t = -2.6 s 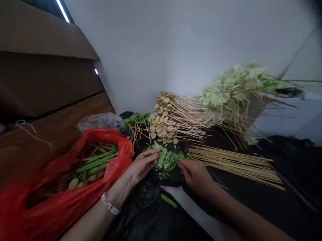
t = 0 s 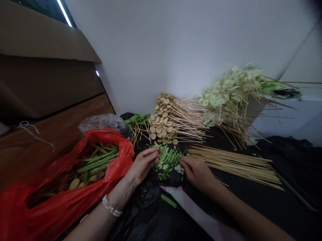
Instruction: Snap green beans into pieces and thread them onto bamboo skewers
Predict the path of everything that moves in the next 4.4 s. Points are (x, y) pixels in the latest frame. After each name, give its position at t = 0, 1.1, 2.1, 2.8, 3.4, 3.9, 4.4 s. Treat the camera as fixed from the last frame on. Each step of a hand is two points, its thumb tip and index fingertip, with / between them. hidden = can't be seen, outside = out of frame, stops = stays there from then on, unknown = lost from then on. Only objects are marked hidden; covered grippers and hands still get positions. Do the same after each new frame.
bamboo skewer with green bean pieces: (179, 160) (178, 162) (176, 163) (176, 163) (176, 163) (176, 163) (185, 153)
left hand: (159, 153)/(158, 149) (161, 155)/(159, 153) (163, 156)/(163, 156) (164, 156)/(161, 159) (162, 154)/(160, 156) (161, 154)/(161, 155) (169, 196)/(167, 192)
right hand: (182, 162)/(181, 169) (181, 165)/(182, 173) (178, 165)/(177, 173) (178, 166)/(177, 175) (178, 165)/(177, 173) (179, 166)/(177, 174) (187, 155)/(185, 161)

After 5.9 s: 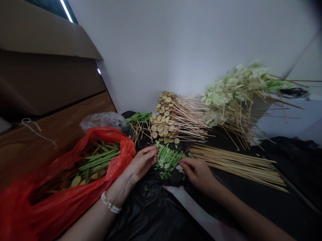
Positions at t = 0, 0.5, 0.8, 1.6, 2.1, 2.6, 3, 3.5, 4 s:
bamboo skewer with green bean pieces: (178, 161) (178, 161) (178, 162) (173, 159) (173, 160) (166, 153) (167, 132) (141, 118) (137, 118)
left hand: (159, 151)/(157, 148) (159, 153)/(158, 150) (160, 153)/(159, 151) (162, 153)/(160, 153) (166, 157)/(163, 154) (154, 147)/(147, 151) (142, 139)/(158, 147) (153, 146)/(161, 152) (156, 148)/(162, 153)
right hand: (181, 164)/(181, 172) (181, 164)/(181, 173) (181, 164)/(180, 173) (181, 163)/(177, 168) (180, 164)/(176, 170) (192, 173)/(194, 182) (181, 158)/(181, 164) (143, 125)/(143, 128) (150, 130)/(150, 136)

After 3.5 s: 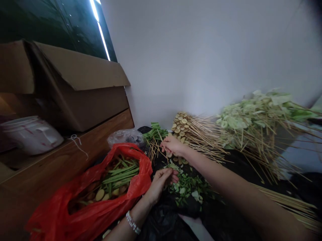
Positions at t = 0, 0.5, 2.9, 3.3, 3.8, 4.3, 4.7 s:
red plastic bag: (100, 193) (100, 193) (104, 197) (103, 197) (102, 199) (104, 201) (95, 202)
large handful of green beans: (120, 175) (120, 175) (133, 170) (138, 164) (138, 164) (153, 175) (172, 190)
left hand: (173, 168)/(179, 175) (175, 171)/(179, 175) (131, 179)/(135, 172) (135, 169)/(138, 168) (138, 168)/(143, 164) unknown
right hand: (162, 145)/(162, 148) (170, 153)/(169, 158) (156, 191)/(153, 189) (156, 186)/(152, 185) (158, 186)/(155, 185) (163, 188)/(154, 185) (192, 181)/(186, 176)

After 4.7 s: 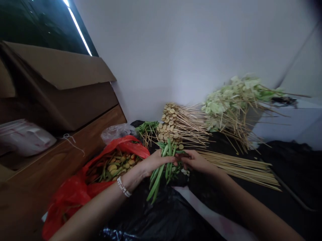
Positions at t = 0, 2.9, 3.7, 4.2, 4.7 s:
red plastic bag: (96, 182) (105, 187) (106, 186) (102, 184) (102, 184)
large handful of green beans: (163, 169) (175, 191) stops
small handful of green beans: hidden hidden (131, 146) (164, 146) (181, 176)
right hand: (179, 160)/(174, 157) (157, 158)/(154, 157) (152, 158)/(153, 156) (164, 159)/(164, 159) (196, 180)/(194, 179)

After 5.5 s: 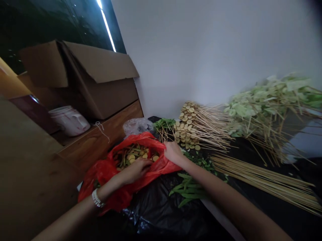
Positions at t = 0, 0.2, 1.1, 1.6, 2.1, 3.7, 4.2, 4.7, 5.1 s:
red plastic bag: (126, 171) (126, 172) (129, 172) (129, 172) (129, 173) (150, 176) (150, 176) (123, 170) (120, 171)
handful of green beans: hidden hidden hidden (131, 145) (124, 158) (151, 134) (203, 171) (195, 172) (195, 172)
left hand: (151, 167)/(155, 168) (151, 159)/(156, 160) (131, 147)/(134, 147) (134, 149)/(137, 147) (127, 160)/(128, 153) (150, 145)/(153, 147) (197, 176)/(195, 167) (163, 156)/(162, 158) (187, 150)/(186, 155)
right hand: (167, 150)/(164, 148) (168, 151)/(164, 149) (167, 151)/(163, 150) (165, 151)/(163, 151) (167, 151)/(164, 151) (242, 196)/(226, 187) unknown

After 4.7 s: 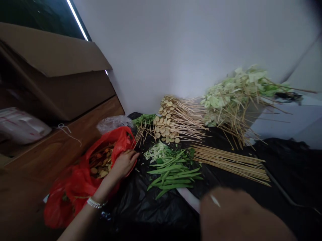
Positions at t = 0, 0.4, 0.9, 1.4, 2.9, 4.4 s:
single green bean pod: hidden hidden (166, 156) (169, 151) (175, 144) hidden
left hand: (141, 154)/(142, 156) (163, 146)/(164, 150) (161, 147)/(164, 151) (163, 151)/(164, 150) (162, 147)/(163, 152) (164, 157)/(167, 157)

